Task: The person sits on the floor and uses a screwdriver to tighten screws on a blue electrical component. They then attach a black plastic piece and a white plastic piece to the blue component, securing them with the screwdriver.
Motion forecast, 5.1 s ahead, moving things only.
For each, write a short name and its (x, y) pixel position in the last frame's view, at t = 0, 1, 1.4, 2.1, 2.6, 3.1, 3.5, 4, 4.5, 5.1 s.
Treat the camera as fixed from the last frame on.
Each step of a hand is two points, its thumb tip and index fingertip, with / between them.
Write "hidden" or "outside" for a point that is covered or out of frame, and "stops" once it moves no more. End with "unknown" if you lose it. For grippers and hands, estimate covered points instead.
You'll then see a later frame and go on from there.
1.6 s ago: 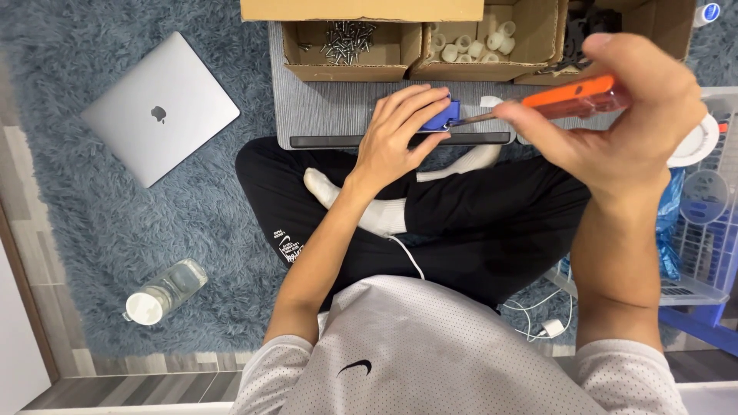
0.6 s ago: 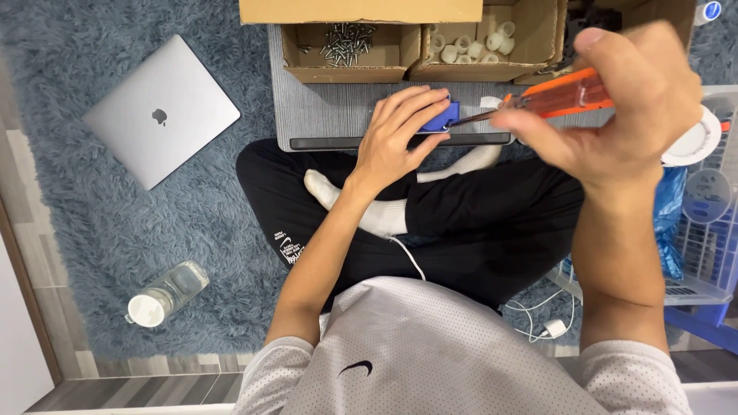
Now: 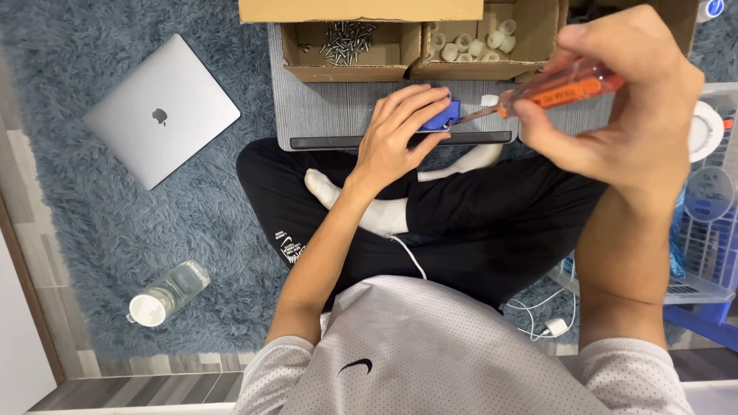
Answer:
orange-handled screwdriver: (540, 96) (542, 100) (538, 102) (538, 102) (537, 107) (530, 111) (519, 102) (520, 109) (586, 90) (453, 38)
left hand: (450, 133)/(448, 101) (450, 135)/(447, 102) (450, 134)/(447, 102) (448, 134)/(446, 102) (449, 134)/(447, 100) (449, 131)/(448, 100) (450, 130)/(449, 99) (451, 131)/(449, 101) (449, 128)/(449, 104) (432, 127)/(450, 97)
right hand: (518, 89)/(572, 38) (488, 97)/(566, 39) (541, 122)/(559, 44) (471, 128)/(557, 42) (490, 107)/(534, 62) (537, 129)/(538, 60) (487, 117)/(528, 57) (506, 138)/(511, 84) (663, 90)/(617, 52) (456, 46)/(481, 27)

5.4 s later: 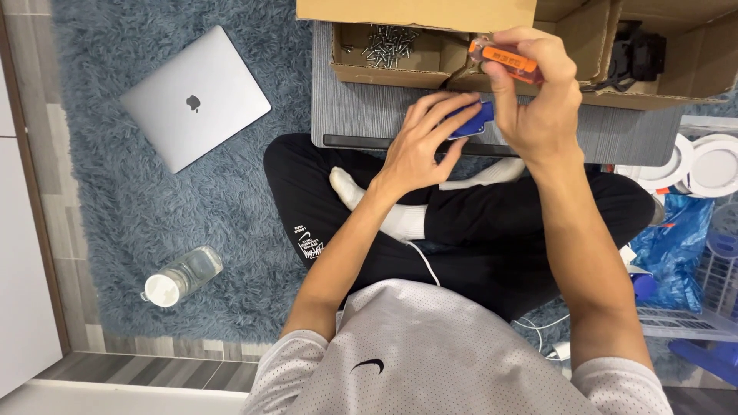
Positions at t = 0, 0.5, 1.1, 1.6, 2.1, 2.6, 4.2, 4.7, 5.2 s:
orange-handled screwdriver: (494, 55) (508, 54) (633, 120) (628, 137) (627, 139) (641, 129) (574, 48) (576, 51) (579, 58)
small metal screw: hidden hidden (447, 79) (440, 111) (447, 119) (466, 129) (501, 111) (516, 111) (521, 111)
left hand: (466, 135)/(479, 107) (460, 132)/(476, 112) (427, 107)/(428, 83) (439, 119)/(443, 107) (444, 124)/(454, 114) (460, 132)/(470, 124) (485, 140)/(476, 102) stops
right hand: (493, 65)/(521, 47) (512, 65)/(546, 46) (705, 134)/outside (709, 152)/outside (714, 150)/outside (704, 133)/(687, 109) (512, 53)/(611, 41) (564, 51)/(584, 50) (571, 77)/(591, 38)

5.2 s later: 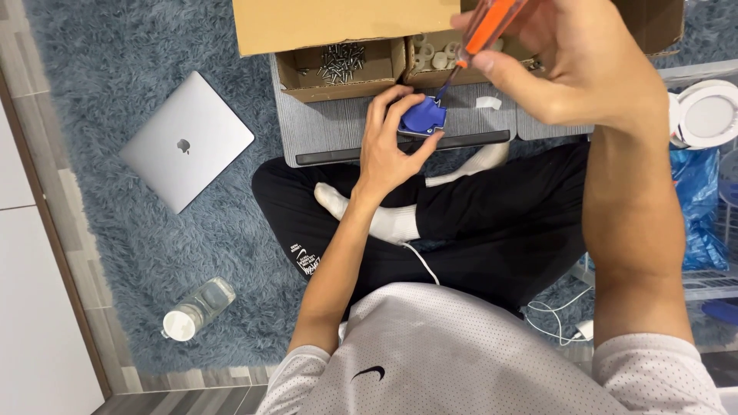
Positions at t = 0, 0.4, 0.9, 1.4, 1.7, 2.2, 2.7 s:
orange-handled screwdriver: (475, 41) (477, 33) (481, 34) (480, 32) (485, 27) (483, 30) (482, 37)
right hand: (476, 61)/(479, 21) (439, 45)/(492, 25) (493, 49)/(482, 19) (439, 41)/(493, 4) (452, 29)/(496, 14) (448, 30)/(488, 10) (479, 55)/outside

